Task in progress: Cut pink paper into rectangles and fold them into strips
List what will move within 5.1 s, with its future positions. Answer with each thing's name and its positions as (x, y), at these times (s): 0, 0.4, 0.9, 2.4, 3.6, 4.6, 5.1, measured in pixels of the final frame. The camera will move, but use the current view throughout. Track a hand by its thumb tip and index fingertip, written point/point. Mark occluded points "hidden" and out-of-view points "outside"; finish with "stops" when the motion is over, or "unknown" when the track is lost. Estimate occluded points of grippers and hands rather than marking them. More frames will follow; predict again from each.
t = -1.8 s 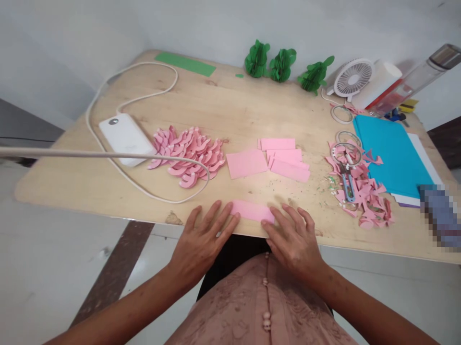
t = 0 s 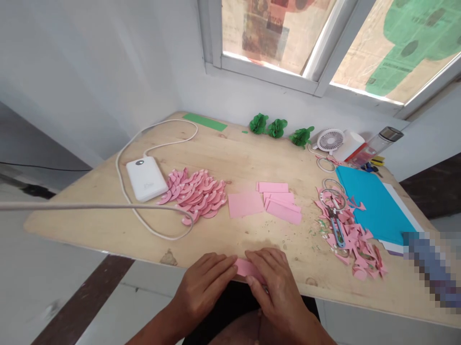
folded pink paper strip: (249, 269) (259, 254) (275, 219) (294, 228) stops
pink paper rectangle: (246, 204) (246, 204) (244, 213) (236, 259) stops
left hand: (228, 279)/(240, 272) (238, 259)/(249, 249) (243, 245)/(245, 226) (225, 272)/(232, 272) (234, 295)/(241, 269) (232, 294)/(239, 269) (231, 295)/(237, 270)
right hand: (250, 277)/(244, 258) (261, 262)/(256, 241) (277, 233)/(273, 216) (251, 274)/(245, 265) (251, 260)/(246, 249) (250, 270)/(240, 261) (250, 272)/(240, 260)

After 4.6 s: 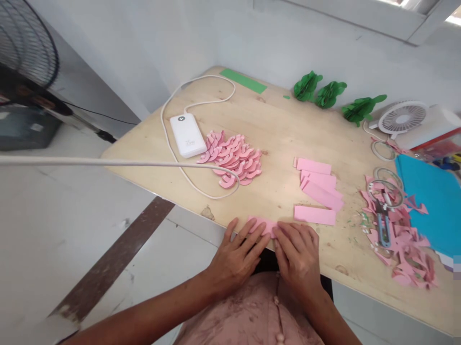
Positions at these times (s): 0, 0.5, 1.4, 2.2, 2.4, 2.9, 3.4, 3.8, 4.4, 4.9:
pink paper rectangle: (267, 228) (265, 227) (264, 228) (292, 212) (292, 212) (290, 211) stops
left hand: (260, 257)/(269, 239) (258, 257)/(267, 239) (256, 256)/(266, 239) (284, 236)/(294, 216) (281, 237)/(290, 220) (279, 234)/(288, 218) (280, 233)/(288, 216) (279, 231)/(287, 218) (275, 231)/(285, 219) (274, 230)/(283, 219)
right hand: (281, 242)/(272, 232) (280, 244)/(272, 231) (276, 241)/(271, 230) (300, 221)/(296, 210) (299, 223)/(295, 212) (300, 223)/(294, 211) (301, 223)/(295, 210) (301, 222)/(294, 210) (301, 223)/(292, 212) (301, 225)/(290, 211)

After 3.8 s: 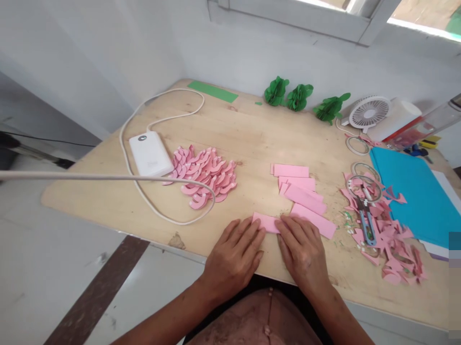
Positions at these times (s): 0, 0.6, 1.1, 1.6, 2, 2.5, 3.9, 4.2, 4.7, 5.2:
right hand: (282, 235)/(274, 223) (283, 236)/(272, 225) (283, 238)/(270, 224) (283, 237)/(271, 223) (288, 236)/(289, 218) (289, 233)/(291, 215) (275, 249)/(266, 236) (271, 252)/(263, 238) (278, 253)/(269, 239) (302, 255)/(293, 242)

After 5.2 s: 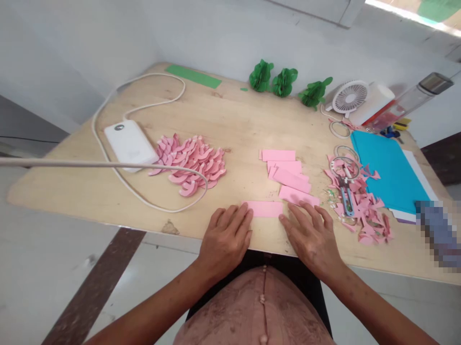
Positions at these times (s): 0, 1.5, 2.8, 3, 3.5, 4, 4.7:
left hand: (248, 230)/(254, 214) (250, 231)/(257, 216) (249, 232)/(256, 216) (241, 232)/(248, 215) (246, 221)/(251, 206) (250, 216)/(253, 208) (253, 220)/(263, 215)
right hand: (291, 229)/(282, 219) (281, 233)/(277, 216) (264, 233)/(258, 219) (264, 233)/(259, 219) (265, 233)/(259, 219) (275, 211)/(272, 199) (273, 214)/(270, 209)

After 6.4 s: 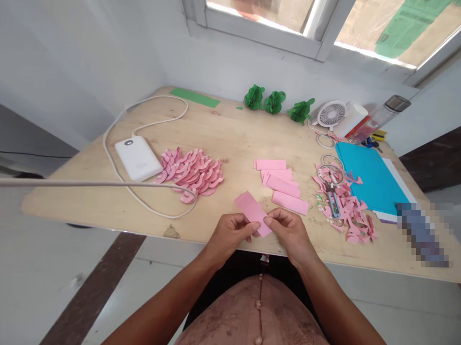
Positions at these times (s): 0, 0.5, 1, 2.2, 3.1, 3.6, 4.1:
left hand: (265, 225)/(259, 235) (260, 225)/(257, 235) (239, 226)/(248, 219) (252, 242)/(259, 224) (250, 241)/(255, 223) (225, 233)/(235, 219) (222, 226)/(228, 208)
right hand: (264, 218)/(267, 223) (263, 217)/(267, 224) (265, 216)/(266, 221) (264, 238)/(262, 222) (266, 240)/(263, 222) (267, 240)/(264, 222) (262, 219)/(258, 210)

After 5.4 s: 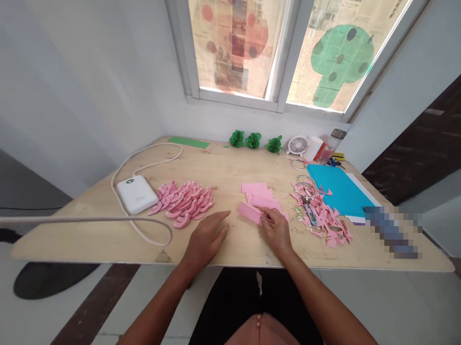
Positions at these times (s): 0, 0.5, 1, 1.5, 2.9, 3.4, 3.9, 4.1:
pink paper rectangle: (251, 214) (266, 187) stops
left hand: (227, 227)/(231, 214) (259, 184)/(256, 175) (259, 185)/(256, 181) (257, 184)/(254, 183) (256, 183)/(254, 181) (232, 185)/(232, 184) (196, 213)/(190, 211) (193, 213)/(189, 212)
right hand: (265, 218)/(258, 209) (276, 191)/(274, 184) (273, 192)/(270, 187) (270, 190)/(265, 194) stops

